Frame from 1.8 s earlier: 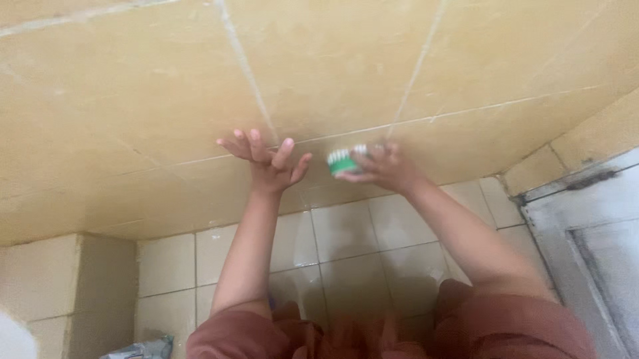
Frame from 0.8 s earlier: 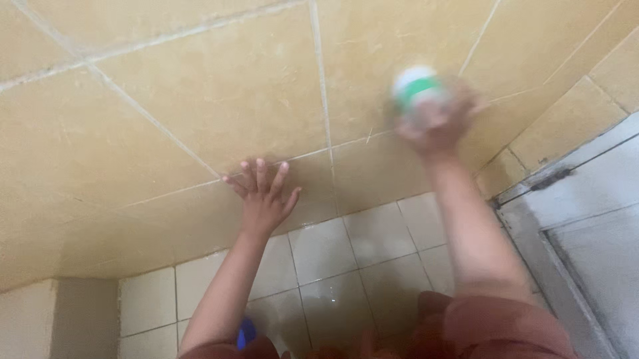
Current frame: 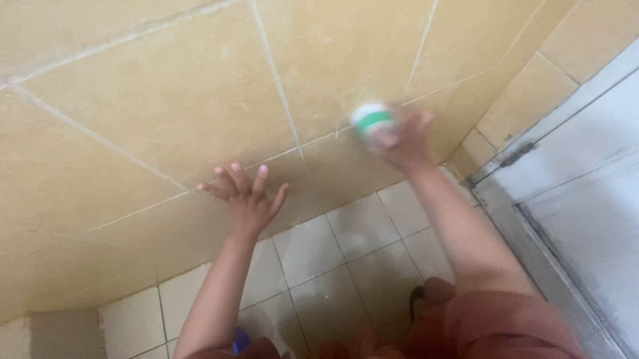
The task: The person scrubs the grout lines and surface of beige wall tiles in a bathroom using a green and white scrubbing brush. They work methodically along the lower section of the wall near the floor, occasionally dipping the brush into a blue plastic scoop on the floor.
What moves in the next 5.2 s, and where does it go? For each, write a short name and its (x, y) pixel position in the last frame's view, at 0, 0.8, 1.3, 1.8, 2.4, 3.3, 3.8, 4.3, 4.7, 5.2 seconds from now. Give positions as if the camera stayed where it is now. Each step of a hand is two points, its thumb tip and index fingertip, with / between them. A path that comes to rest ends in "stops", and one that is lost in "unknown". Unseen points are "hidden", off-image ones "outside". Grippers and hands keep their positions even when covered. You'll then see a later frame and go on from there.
green and white scrubbing brush: (374, 125) (330, 161) (490, 70) (429, 74) (286, 119) (266, 109) (245, 81) (101, 87) (28, 100) outside
left hand: (286, 184)/(263, 166) (301, 173)/(293, 153) (296, 185)/(282, 156) (291, 182)/(278, 153) (288, 192)/(274, 155) (251, 188)/(224, 171) (163, 195)/(97, 187) (65, 204)/outside (33, 214)/outside (15, 227)/outside
right hand: (368, 134)/(386, 112) (350, 164)/(326, 174) (475, 77)/(519, 67) (405, 90)/(432, 74) (289, 134)/(280, 129) (257, 133)/(253, 115) (236, 110)/(237, 83) (139, 119)/(79, 97) (82, 135)/outside outside

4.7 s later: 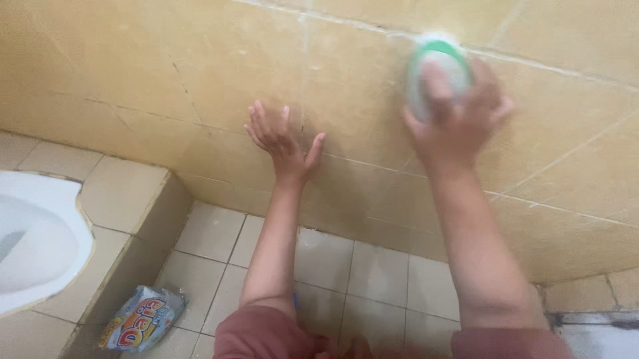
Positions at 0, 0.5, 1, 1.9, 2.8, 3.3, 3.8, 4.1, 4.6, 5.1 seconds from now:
green and white scrubbing brush: (438, 76) (363, 72) (293, 144) (470, 181) outside (425, 185) (581, 166) (393, 188) (579, 157) (336, 183)
left hand: (322, 133)/(283, 108) (302, 132)/(259, 114) (256, 125)/(217, 116) (329, 144)/(302, 122) (379, 172)/(364, 145) (371, 176)/(361, 147) (328, 162)/(294, 140) (316, 153)/(271, 133) (295, 149)/(247, 138) (267, 145)/(224, 146)
right hand: (417, 109)/(432, 78) (371, 99)/(353, 71) (314, 151)/(280, 152) (451, 199)/(464, 187) (625, 199)/outside (420, 203)/(432, 189) (536, 178)/(601, 188) (401, 201)/(388, 196) (533, 174)/(592, 176) (352, 195)/(329, 193)

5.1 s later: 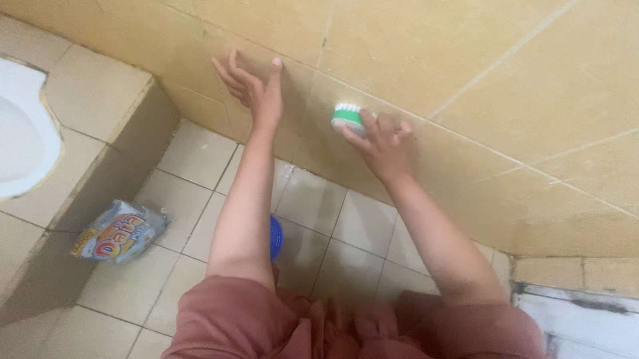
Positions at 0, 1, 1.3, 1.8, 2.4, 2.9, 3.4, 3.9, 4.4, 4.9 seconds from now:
green and white scrubbing brush: (348, 120) (315, 11) (245, 60) (224, 72) (222, 95) outside (604, 117) (579, 162) (531, 138) outside
left hand: (279, 61)/(228, 49) (234, 88)/(206, 99) (233, 98)/(211, 114) (223, 108)/(203, 124) (218, 107)/(201, 122) (234, 61)/(200, 62) (348, 74)/(309, 27) (434, 137)/(456, 101) (460, 167)/(486, 132) (444, 171)/(464, 136)
right hand: (362, 137)/(340, 129) (323, 48)/(298, 11) (263, 81)/(237, 68) (248, 88)/(217, 77) (236, 109)/(209, 99) outside (544, 138)/(603, 120) (552, 163)/(578, 166) (497, 159)/(536, 145) outside

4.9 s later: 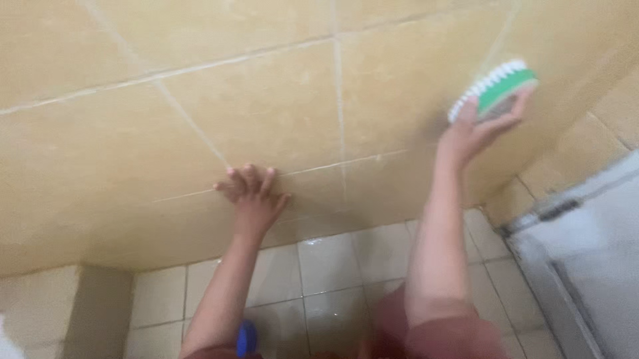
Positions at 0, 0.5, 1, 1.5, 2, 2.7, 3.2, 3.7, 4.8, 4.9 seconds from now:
green and white scrubbing brush: (494, 92) (329, 109) (373, 85) (16, 148) (115, 125) outside (32, 258) outside (311, 124) (321, 106)
left hand: (288, 198)/(271, 168) (278, 203)/(265, 166) (237, 234)/(192, 204) (218, 234)/(168, 208) (206, 239)/(161, 211) (203, 243)/(157, 212) (187, 240)/(149, 214) (201, 243)/(159, 212) (211, 242)/(162, 214) (216, 239)/(167, 213)
right hand: (470, 101)/(527, 87) (311, 128)/(325, 108) (353, 109)/(386, 86) (66, 168)/outside (151, 147)/(99, 141) outside (62, 249)/(32, 262) outside (299, 147)/(304, 135) (306, 131)/(310, 116)

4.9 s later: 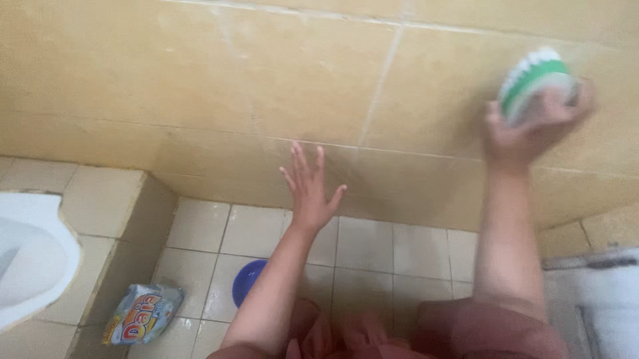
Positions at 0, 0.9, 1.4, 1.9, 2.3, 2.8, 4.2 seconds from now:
green and white scrubbing brush: (535, 88) (434, 139) outside (534, 113) (636, 126) (522, 75) (312, 72)
left hand: (344, 187)/(318, 146) (364, 193)/(353, 150) (367, 192)/(359, 151) (368, 190)/(359, 149) (368, 186)/(358, 144) (366, 186)/(352, 143) (349, 189)/(330, 142)
right hand: (488, 109)/(524, 94) (430, 152)/(441, 147) (609, 144)/outside (508, 125)/(558, 116) (599, 132)/outside (476, 92)/(538, 76) (328, 92)/(317, 65)

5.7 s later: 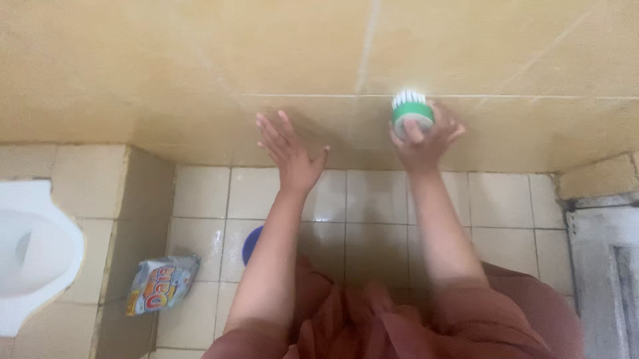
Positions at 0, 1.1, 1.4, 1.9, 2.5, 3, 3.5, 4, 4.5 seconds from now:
green and white scrubbing brush: (412, 115) (468, 140) (497, 129) (580, 130) (572, 110) (530, 109) (510, 105) (581, 108) (357, 91)
left hand: (327, 147)/(278, 112) (350, 163)/(327, 117) (353, 164)/(327, 116) (354, 157)/(326, 111) (352, 154)/(326, 111) (356, 155)/(330, 110) (352, 159)/(339, 115) (335, 160)/(323, 115) (318, 160)/(300, 114)
right hand: (390, 122)/(402, 124) (456, 137)/(489, 148) (479, 131)/(522, 141) (555, 132)/(596, 147) (553, 117)/(603, 129) (498, 112)/(557, 121) (473, 105)/(532, 107) (556, 102)/(624, 115) (348, 112)/(358, 98)

